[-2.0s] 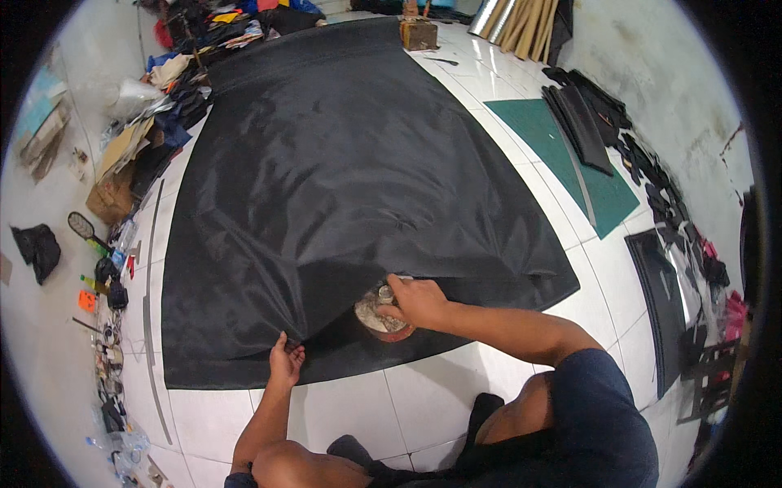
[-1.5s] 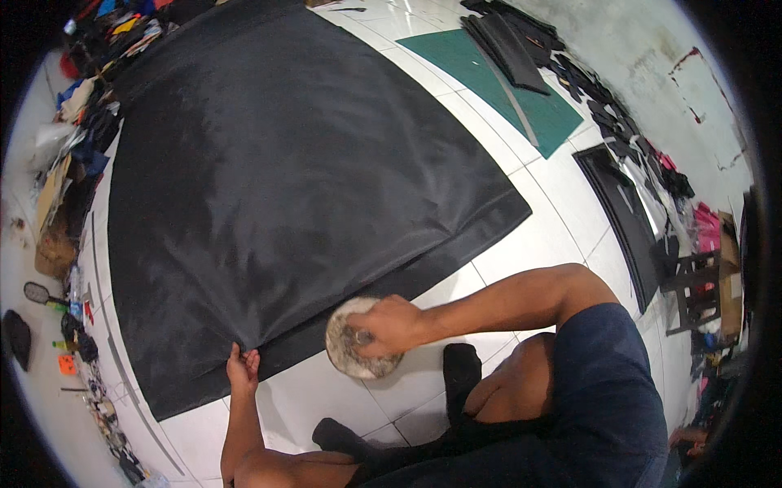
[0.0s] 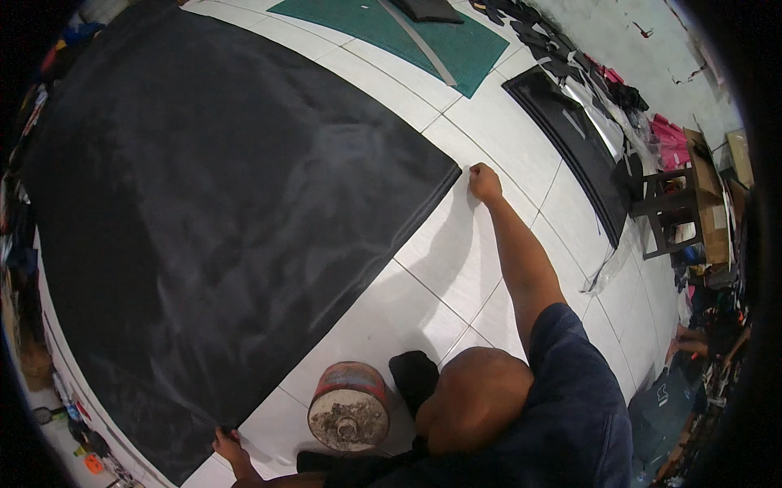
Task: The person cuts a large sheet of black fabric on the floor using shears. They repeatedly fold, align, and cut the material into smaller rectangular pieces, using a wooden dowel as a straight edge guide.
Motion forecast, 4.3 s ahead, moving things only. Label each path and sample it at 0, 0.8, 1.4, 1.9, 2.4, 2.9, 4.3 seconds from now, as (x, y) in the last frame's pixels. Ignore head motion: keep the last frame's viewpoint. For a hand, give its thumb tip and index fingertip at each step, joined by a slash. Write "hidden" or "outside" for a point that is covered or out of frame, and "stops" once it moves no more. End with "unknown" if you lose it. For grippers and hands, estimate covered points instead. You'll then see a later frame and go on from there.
large black fabric sheet: (220, 207) (226, 212) (230, 212) (225, 214) (227, 215) (232, 225) (157, 322)
left hand: (214, 424)/(221, 428) (217, 431)/(221, 435) (217, 431)/(223, 435) (217, 431)/(221, 435) (216, 430)/(222, 434) (217, 432)/(223, 434) (203, 451)/(211, 455)
right hand: (471, 171)/(472, 169) (444, 164)/(459, 165) (449, 163)/(453, 158) (450, 163)/(452, 159) (451, 164)/(452, 158) (452, 164)/(454, 159) (357, 293)/(350, 264)

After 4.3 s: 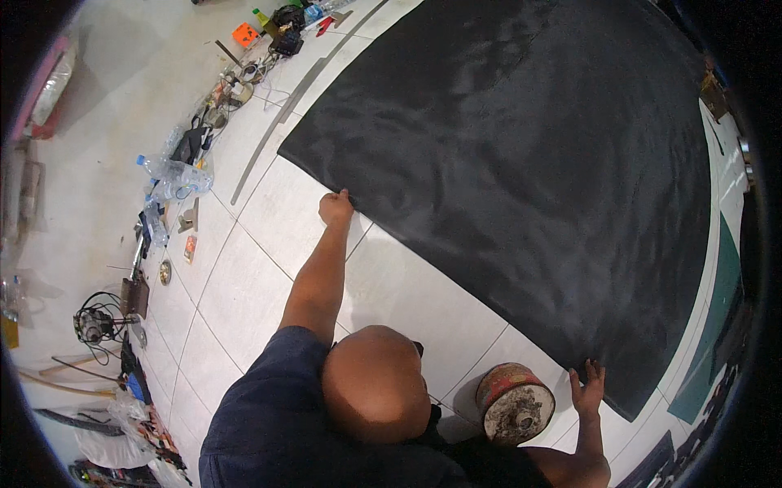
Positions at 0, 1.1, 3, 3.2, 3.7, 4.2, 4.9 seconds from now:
red cement-filled can weight: (514, 404) (510, 401) (600, 314) stops
large black fabric sheet: (538, 171) (581, 90) stops
left hand: (347, 191)/(341, 200) (486, 284)/(503, 247) unknown
right hand: (574, 374)/(591, 362) (503, 434)/(514, 414) unknown

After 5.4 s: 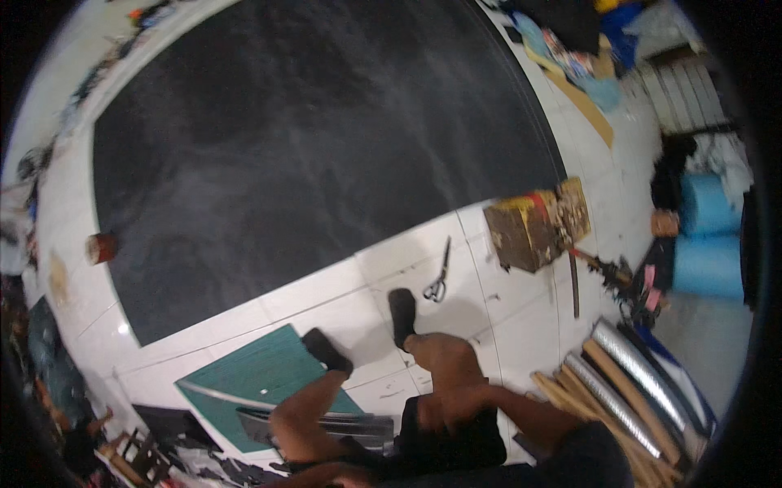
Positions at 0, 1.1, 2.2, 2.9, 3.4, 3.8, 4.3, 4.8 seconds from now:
large black fabric sheet: (318, 134) (336, 202) (311, 203) (260, 196) (238, 200) (259, 184) (291, 157) (304, 164)
left hand: (345, 395)/(340, 386) (331, 262)/(326, 246) (329, 263)/(324, 250) (252, 273)/(255, 285) (248, 276)/(252, 282) stops
right hand: (427, 416)/(431, 415) (443, 192)/(442, 204) (463, 197)/(467, 205) (472, 195)/(479, 195) (358, 255)/(350, 239) (363, 254)/(354, 239) (356, 253)/(351, 235) (381, 266)/(377, 254)

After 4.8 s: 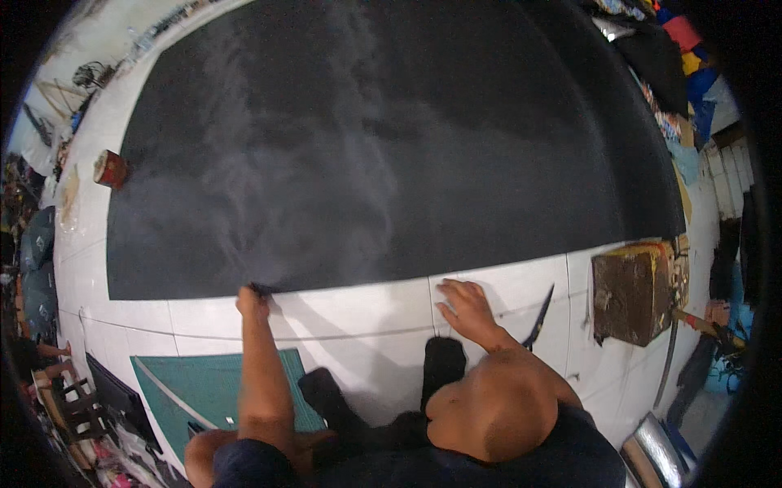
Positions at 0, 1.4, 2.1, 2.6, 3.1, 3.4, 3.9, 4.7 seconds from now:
large black fabric sheet: (373, 152) (362, 152) (401, 181) (409, 172) (406, 168) (406, 166) (408, 159) (405, 136)
black tailor shears: (539, 320) (461, 328) (451, 312) (448, 309) (445, 308) (443, 295) (443, 271) (442, 248)
left hand: (251, 276)/(255, 276) (422, 283)/(424, 274) (423, 280)/(422, 271) (423, 278)/(422, 274) (422, 280)/(421, 276) (419, 280)/(419, 276) (418, 280)/(418, 277) (416, 291)/(416, 278)
right hand: (449, 306)/(449, 287) (456, 363)/(462, 364) (436, 343)/(438, 350) (424, 341)/(430, 351) (425, 341)/(432, 352) (423, 328)/(428, 341) (421, 310)/(429, 323) (421, 285)/(427, 299)

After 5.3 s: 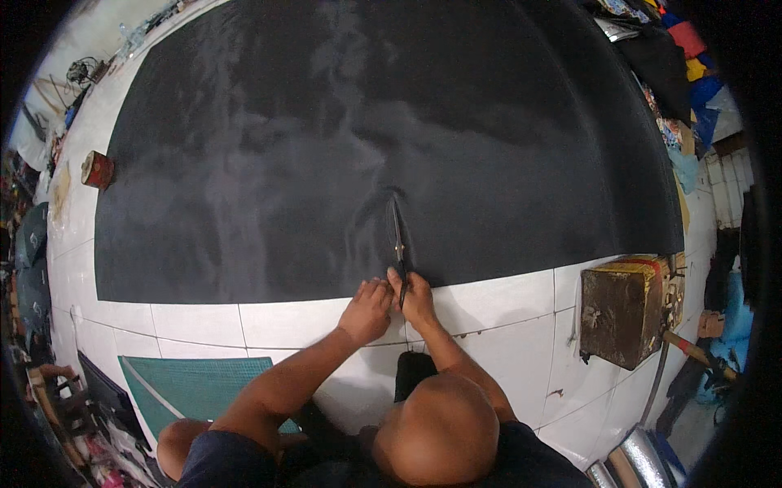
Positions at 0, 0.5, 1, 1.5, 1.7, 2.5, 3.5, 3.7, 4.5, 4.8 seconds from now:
large black fabric sheet: (373, 146) (371, 156) (365, 140) (359, 128) (366, 133) (366, 147) stops
black tailor shears: (398, 248) (393, 205) (384, 147) (375, 93) (376, 80) (366, 37) outside outside outside outside
left hand: (384, 313)/(389, 289) (385, 317)/(388, 291) (398, 322)/(402, 284) (398, 318)/(404, 288) (399, 320)/(404, 288) (374, 138)/(348, 111) (383, 157)/(355, 131) (384, 160)/(356, 134) (347, 34)/(333, 24) (347, 37)/(334, 27)
right hand: (390, 271)/(396, 289) (385, 238)/(395, 259) (381, 207)/(389, 228) (377, 174)/(387, 197) (375, 144)/(386, 167) (365, 90)/(372, 111) (364, 53)/(372, 70) (362, 33)/(371, 48) (361, 38)/(372, 49) (358, 13)/(366, 23)

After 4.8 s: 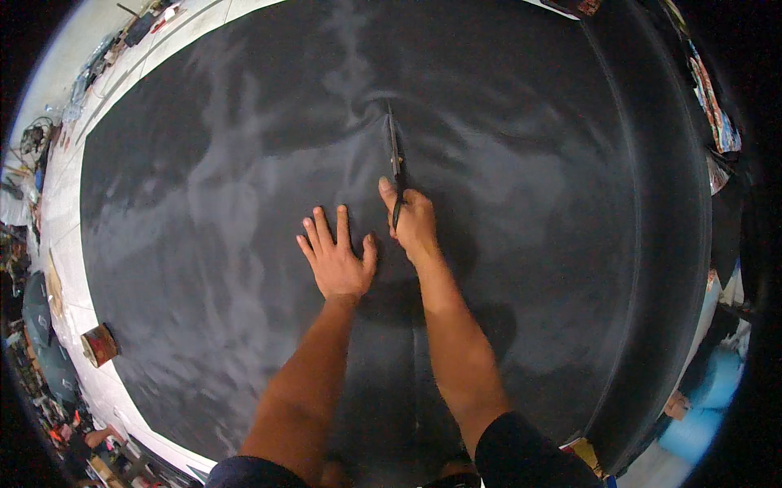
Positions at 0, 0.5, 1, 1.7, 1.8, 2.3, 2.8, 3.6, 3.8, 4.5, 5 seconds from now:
large black fabric sheet: (381, 238) (381, 238) (381, 238) (381, 238) (381, 238) (381, 238) (381, 238) (381, 238) (523, 410) (663, 383) hidden
black tailor shears: (396, 162) (373, 41) outside (441, 196) (463, 336) outside outside outside outside outside hidden
left hand: (365, 237)/(339, 207) (365, 247)/(339, 216) (369, 256)/(341, 226) (368, 249)/(341, 219) (367, 243)/(341, 214) (330, 231)/(304, 200) (242, 472)/(230, 471) outside outside outside (663, 456)/(649, 449)
right hand: (383, 183)/(397, 210) (369, 86)/(381, 114) (359, 25)/(371, 46) (434, 287)/(447, 286) (447, 368)/(461, 365) (472, 474)/(486, 472) outside (443, 486)/(462, 474) (433, 467)/(451, 457) outside/(599, 481) unknown

